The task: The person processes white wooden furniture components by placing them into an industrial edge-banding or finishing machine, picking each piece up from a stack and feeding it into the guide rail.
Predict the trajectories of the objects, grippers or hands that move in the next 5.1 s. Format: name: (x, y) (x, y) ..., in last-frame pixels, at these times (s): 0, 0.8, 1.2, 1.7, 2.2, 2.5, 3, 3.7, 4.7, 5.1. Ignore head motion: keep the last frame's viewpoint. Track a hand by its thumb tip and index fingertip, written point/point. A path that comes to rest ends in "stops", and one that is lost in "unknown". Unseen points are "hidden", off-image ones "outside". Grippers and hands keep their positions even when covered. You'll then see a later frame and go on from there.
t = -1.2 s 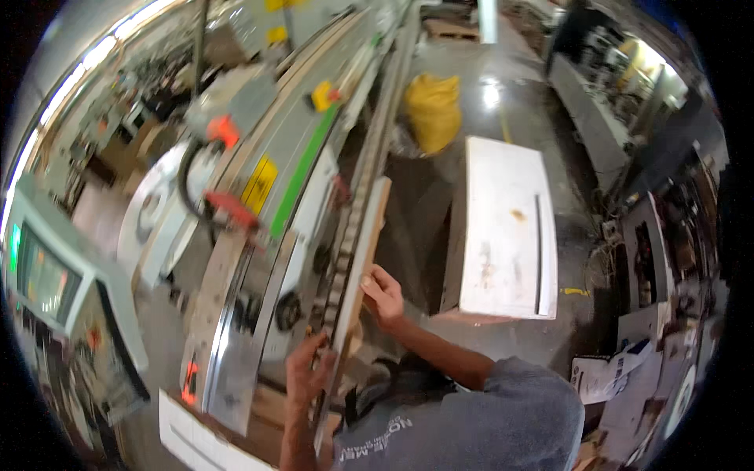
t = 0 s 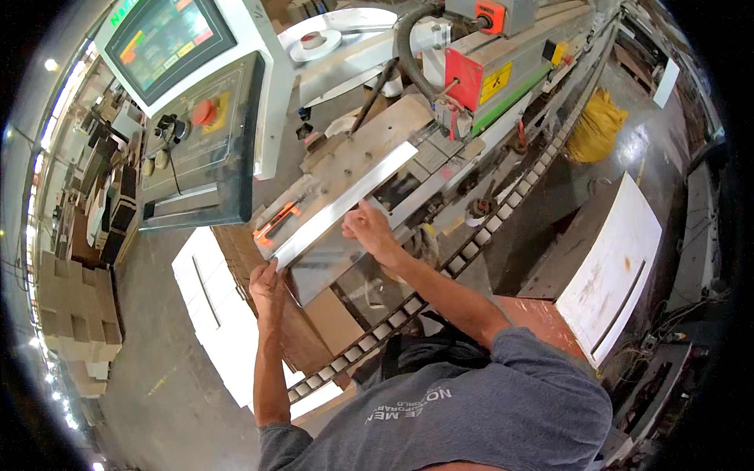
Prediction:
narrow white wooden strip: (344, 204) (400, 158) (405, 143) hidden hidden hidden hidden hidden hidden hidden
narrow white wooden strip: (622, 309) (622, 309) (627, 298) (603, 255) (429, 209) (360, 215) (348, 200) (367, 182) hidden hidden
left hand: (282, 271)/(274, 260) (359, 195)/(358, 195) (386, 162)/(386, 152) (508, 249)/(510, 225) (360, 285)/(364, 265) (316, 279)/(310, 258) (294, 265)/(286, 254) (304, 249)/(297, 241) (499, 213)/(500, 198) (606, 392)/(613, 386)
right hand: (348, 212)/(351, 215) (496, 189)/(497, 171) (612, 308)/(627, 310) (586, 264)/(579, 259) (418, 244)/(407, 233) (358, 239)/(368, 221) (345, 219)/(359, 200) (360, 202)/(366, 195) (546, 348)/(549, 340) (548, 408)/(550, 404)

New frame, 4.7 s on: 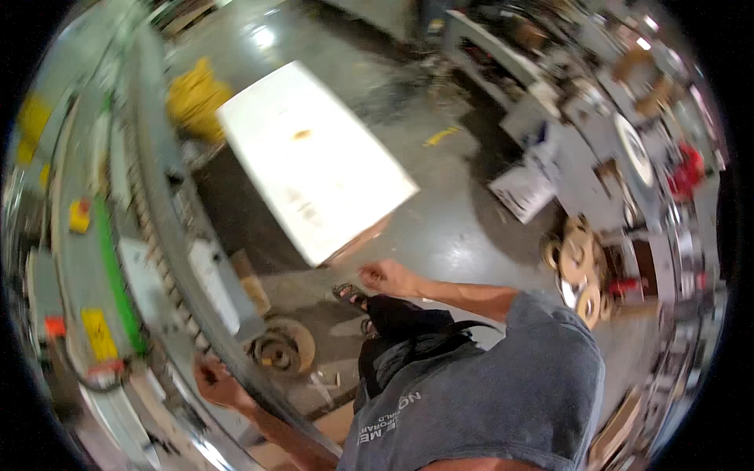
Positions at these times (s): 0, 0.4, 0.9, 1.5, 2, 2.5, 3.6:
left hand: (206, 361)/(195, 354) (444, 200)/(439, 186) (477, 126)/(472, 121) (398, 24)/(396, 23) (310, 20)/(308, 23) (267, 9)/(268, 11) (226, 12)/(226, 11)
right hand: (364, 286)/(359, 274) (452, 256)/(449, 248) (474, 130)/(473, 130) (459, 134)/(460, 136) (384, 30)/(386, 32) (343, 22)/(345, 25) outside

